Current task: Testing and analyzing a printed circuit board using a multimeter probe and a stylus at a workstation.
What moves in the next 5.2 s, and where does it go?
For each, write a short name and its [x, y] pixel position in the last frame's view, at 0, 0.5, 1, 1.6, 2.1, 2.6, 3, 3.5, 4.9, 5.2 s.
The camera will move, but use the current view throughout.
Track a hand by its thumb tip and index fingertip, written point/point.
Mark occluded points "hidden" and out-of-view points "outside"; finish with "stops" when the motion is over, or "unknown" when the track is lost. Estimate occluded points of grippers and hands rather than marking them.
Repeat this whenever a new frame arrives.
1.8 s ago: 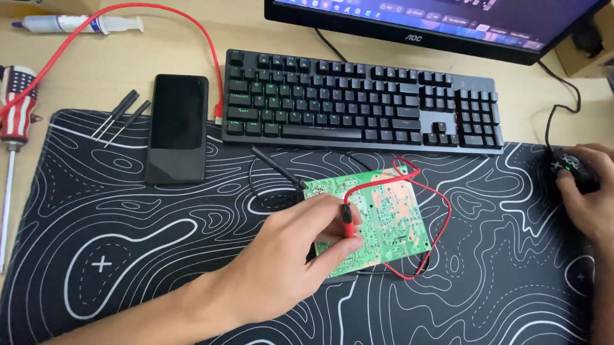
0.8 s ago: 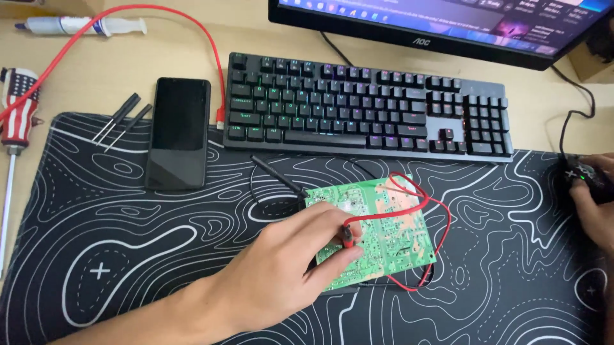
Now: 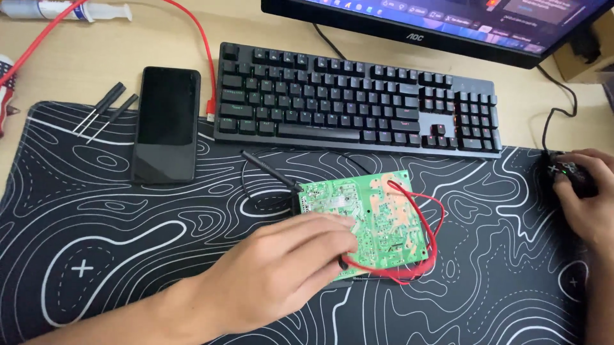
red multimeter probe: [343, 259] [331, 239] [331, 236] [394, 219] [429, 216] [409, 204] [396, 196] [394, 203] [386, 211] [386, 213]
black stylus-like rod: [270, 171] [270, 171] [270, 171] [270, 171] [270, 171] [270, 171] [270, 171] hidden [275, 138] [267, 143]
left hand: [346, 264]/[353, 250] [349, 258]/[343, 231] [345, 252]/[343, 235] [389, 237]/[361, 233] outside unknown
right hand: [561, 177]/[561, 160] [561, 176]/[561, 160] [564, 179]/[565, 158] [460, 246]/[449, 206] [437, 221]/[426, 212] [405, 212]/[399, 200] [390, 201]/[384, 193] [393, 204]/[388, 200] [389, 212]/[376, 208] [387, 213]/[375, 211]

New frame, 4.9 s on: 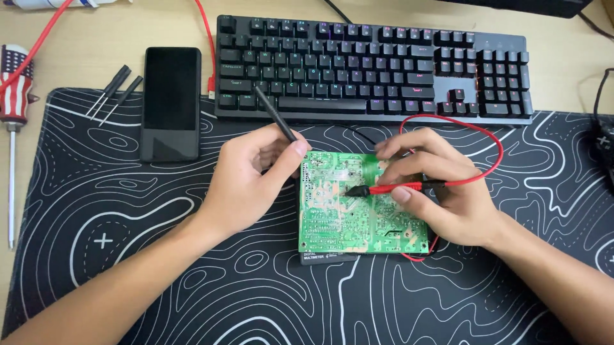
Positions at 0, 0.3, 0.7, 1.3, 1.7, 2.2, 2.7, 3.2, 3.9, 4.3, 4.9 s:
red multimeter probe: [394, 188] [394, 190] [394, 192] [397, 186] [405, 171] [409, 170] [402, 177] [403, 175] [368, 150] [366, 147] [371, 158]
black stylus-like rod: [275, 115] [268, 121] [267, 125] [265, 124] [265, 125] stops
right hand: [397, 188]/[384, 185] [395, 190]/[383, 188] [395, 192]/[383, 189] [400, 185]/[388, 184] [407, 165]/[392, 165] [409, 164]/[399, 166] [400, 174]/[394, 176] [395, 168]/[391, 173] [350, 157]/[383, 169] [343, 155]/[381, 166] [341, 164]/[383, 172]

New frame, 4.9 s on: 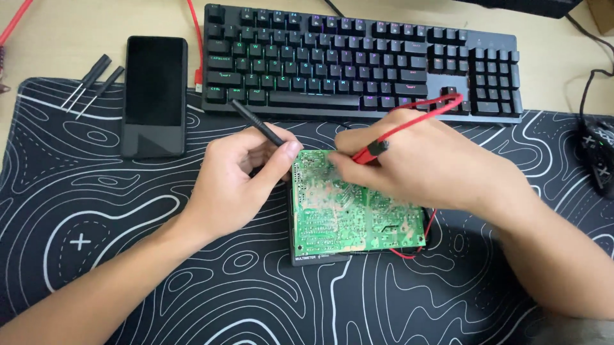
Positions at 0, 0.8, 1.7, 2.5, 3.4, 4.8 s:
red multimeter probe: [365, 155] [371, 151] [400, 111] [380, 109] [366, 115] [371, 128]
green printed circuit board: [358, 201] [358, 202] [357, 200] [356, 202] [344, 209] [343, 213]
right hand: [334, 161]/[376, 170] [333, 164]/[376, 173] [356, 129]/[414, 130] [344, 124]/[396, 130] [333, 128]/[380, 139] [337, 149]/[385, 155]

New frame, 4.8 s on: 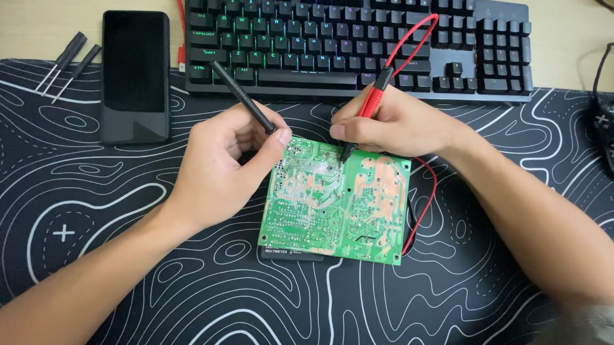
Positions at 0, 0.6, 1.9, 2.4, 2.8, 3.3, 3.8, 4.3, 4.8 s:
red multimeter probe: [367, 107] [367, 113] [358, 139] [354, 138] [366, 123] [370, 128] [362, 136] [363, 131] [376, 144]
right hand: [331, 131]/[383, 137] [331, 138]/[385, 141] [323, 175]/[379, 157] [317, 175]/[377, 156] [323, 153]/[383, 143] [326, 153]/[366, 166] [321, 161]/[365, 171] [319, 152]/[365, 160] [329, 170]/[375, 171]

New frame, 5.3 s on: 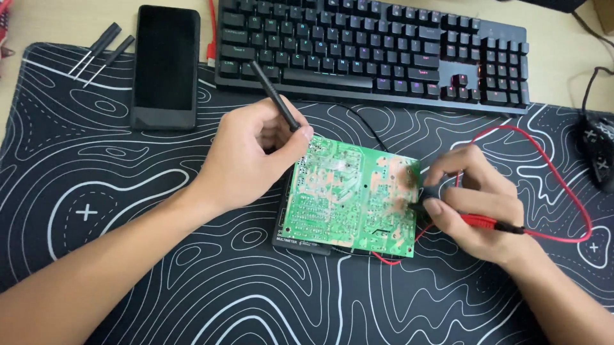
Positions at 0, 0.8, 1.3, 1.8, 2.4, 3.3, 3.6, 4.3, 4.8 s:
red multimeter probe: [467, 219] [460, 209] [457, 212] [443, 213] [440, 214] [426, 233] [423, 237] [431, 224] [425, 235]
right hand: [432, 196]/[447, 217] [431, 186]/[435, 203] [430, 193]/[431, 204] [436, 207]/[420, 201] [431, 207]/[418, 200] [412, 207]/[427, 215] [411, 209]/[425, 220] [417, 212]/[425, 209] [408, 209]/[421, 216]

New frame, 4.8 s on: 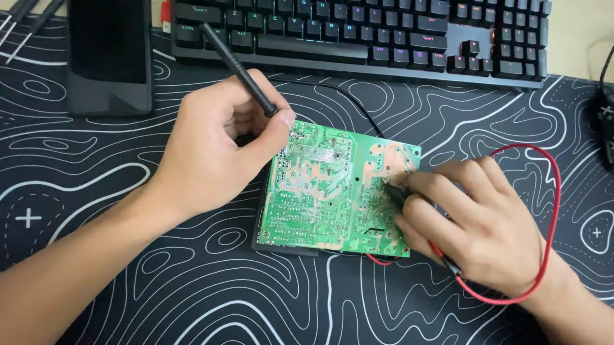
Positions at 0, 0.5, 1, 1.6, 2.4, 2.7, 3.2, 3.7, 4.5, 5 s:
red multimeter probe: [425, 234] [432, 227] [431, 224] [430, 230] [443, 181] [439, 175] [430, 179] [431, 179] [427, 177] [428, 173]
black stylus-like rod: [239, 70] [239, 70] [240, 70] [235, 72] [235, 76] [231, 76] [228, 79] [237, 79] [237, 80] [244, 86]
right hand: [407, 205]/[421, 212] [406, 207]/[428, 206] [408, 205]/[428, 203] [414, 201]/[427, 210] [443, 177]/[420, 175] [441, 170]/[419, 169] [433, 173]/[410, 174] [438, 174]/[414, 175] [435, 171]/[412, 171] [435, 169]/[413, 168]

